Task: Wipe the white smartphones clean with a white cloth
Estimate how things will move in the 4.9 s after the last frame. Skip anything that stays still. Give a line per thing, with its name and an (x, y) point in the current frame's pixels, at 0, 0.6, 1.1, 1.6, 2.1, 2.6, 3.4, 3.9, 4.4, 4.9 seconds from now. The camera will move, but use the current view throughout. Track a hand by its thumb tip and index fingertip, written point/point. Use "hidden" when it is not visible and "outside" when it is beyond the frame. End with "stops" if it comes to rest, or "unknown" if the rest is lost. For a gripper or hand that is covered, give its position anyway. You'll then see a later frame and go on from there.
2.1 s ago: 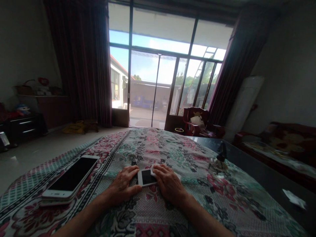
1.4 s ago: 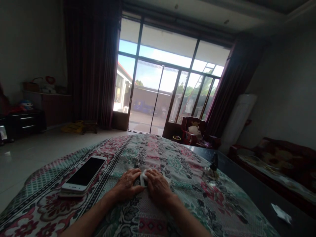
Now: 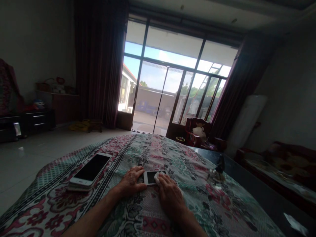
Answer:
white cloth: (157, 177) (147, 174) (158, 173) (153, 173) (143, 177) (158, 172) (154, 171) (163, 173) stops
right hand: (161, 185)/(155, 177) (150, 179)/(147, 172) (160, 178)/(158, 172) (155, 177)/(153, 171) (145, 184)/(142, 176) (160, 176)/(158, 170) (156, 177)/(154, 171) (164, 175)/(162, 169) (167, 177)/(162, 173) (165, 174)/(161, 174)

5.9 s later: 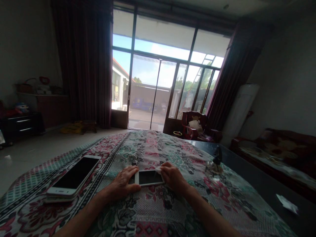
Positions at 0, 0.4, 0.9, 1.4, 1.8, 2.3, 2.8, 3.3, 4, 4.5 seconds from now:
white cloth: (159, 170) (162, 178) (161, 173) (158, 172) (161, 182) (158, 171) (155, 172) (154, 178) (147, 183) (144, 174)
right hand: (161, 170)/(158, 174) (165, 182)/(160, 181) (164, 175)/(159, 176) (162, 172)/(158, 174) (169, 184)/(159, 185) (162, 172)/(158, 175) (157, 172)/(155, 176) (157, 179)/(153, 183) (153, 186)/(147, 188) (148, 176)/(144, 179)

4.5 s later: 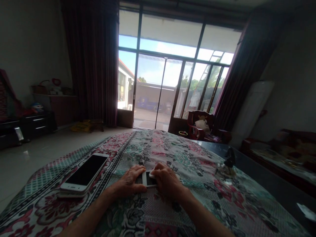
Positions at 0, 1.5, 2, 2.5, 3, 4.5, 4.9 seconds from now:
white cloth: (152, 174) (144, 185) (145, 187) (160, 187) (155, 187) (170, 178) (172, 184)
right hand: (156, 177)/(151, 180) (149, 187)/(144, 189) (149, 190)/(143, 193) (166, 190)/(160, 193) (160, 193)/(154, 193) (174, 183)/(167, 178) (177, 191)/(169, 184)

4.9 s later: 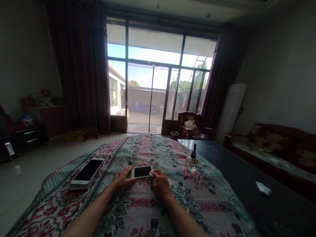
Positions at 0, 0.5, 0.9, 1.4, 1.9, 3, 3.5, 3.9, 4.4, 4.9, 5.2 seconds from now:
white cloth: (152, 173) (151, 175) (146, 166) (144, 177) (147, 172) (135, 174) (134, 175) (147, 171) (150, 170) (150, 168) (151, 167)
left hand: (134, 178)/(133, 167) (133, 178)/(132, 167) (133, 178)/(133, 168) (134, 179)/(133, 168) (132, 180)/(133, 168) (132, 181)/(133, 169) (133, 180)/(134, 170) (132, 181)/(133, 169) (126, 180)/(131, 168) (143, 181)/(145, 168) (141, 178)/(145, 168)
right hand: (155, 177)/(150, 173) (154, 178)/(149, 176) (148, 165)/(145, 167) (147, 179)/(143, 180) (150, 174)/(146, 173) (138, 174)/(135, 174) (135, 175)/(132, 176) (151, 171)/(147, 172) (154, 170)/(150, 169) (154, 170)/(150, 168) (155, 169)/(150, 166)

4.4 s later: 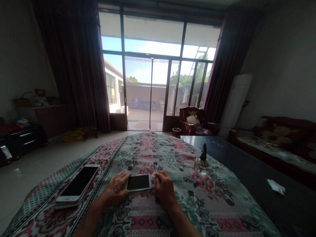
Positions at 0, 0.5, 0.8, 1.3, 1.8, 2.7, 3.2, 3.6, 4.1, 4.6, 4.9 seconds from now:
small white smartphone: (138, 182) (141, 182) (139, 179) (135, 177) (137, 180) (134, 176) (133, 176) (137, 181) (138, 182) (139, 182) (135, 177)
white cloth: (153, 178) (153, 176) (154, 174) (145, 173) (147, 173) (143, 176) (142, 177) (146, 175) (148, 174) (149, 174) (143, 178)
left hand: (125, 191)/(131, 175) (145, 192)/(148, 175) (143, 189)/(147, 175) (139, 185)/(145, 175) (140, 189)/(147, 179) (139, 185)/(143, 174) (137, 185)/(141, 173) (142, 191)/(146, 180) (143, 193)/(146, 181) (144, 194)/(148, 180) (139, 186)/(141, 179)
right hand: (158, 178)/(153, 176) (158, 178)/(153, 175) (158, 176)/(153, 173) (148, 176)/(143, 174) (150, 174)/(146, 173) (146, 178)/(143, 177) (145, 179)/(141, 179) (149, 175)/(145, 175) (150, 175)/(147, 175) (151, 174)/(147, 174) (146, 178)/(143, 178)

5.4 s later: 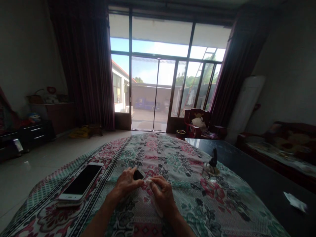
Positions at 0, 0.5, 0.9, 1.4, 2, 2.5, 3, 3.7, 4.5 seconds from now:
small white smartphone: (138, 176) (138, 188) (143, 190) (141, 188) (140, 186) (139, 179) (141, 180) (138, 181) (134, 186)
white cloth: (148, 181) (154, 175) (149, 183) (155, 179) (154, 183) (149, 178) (152, 177) (148, 182) (154, 177)
left hand: (143, 181)/(138, 173) (135, 172)/(134, 168) (135, 194)/(148, 175) (137, 199)/(147, 177) (143, 201)/(145, 180) (144, 189)/(146, 178) (145, 190)/(150, 181) (145, 193)/(146, 182) (136, 193)/(137, 179)
right hand: (151, 183)/(147, 183) (156, 177)/(152, 176) (154, 185)/(149, 185) (160, 181)/(155, 179) (160, 184)/(154, 183) (152, 179)/(148, 178) (155, 176)/(151, 175) (152, 180)/(148, 180) (159, 179)/(154, 177)

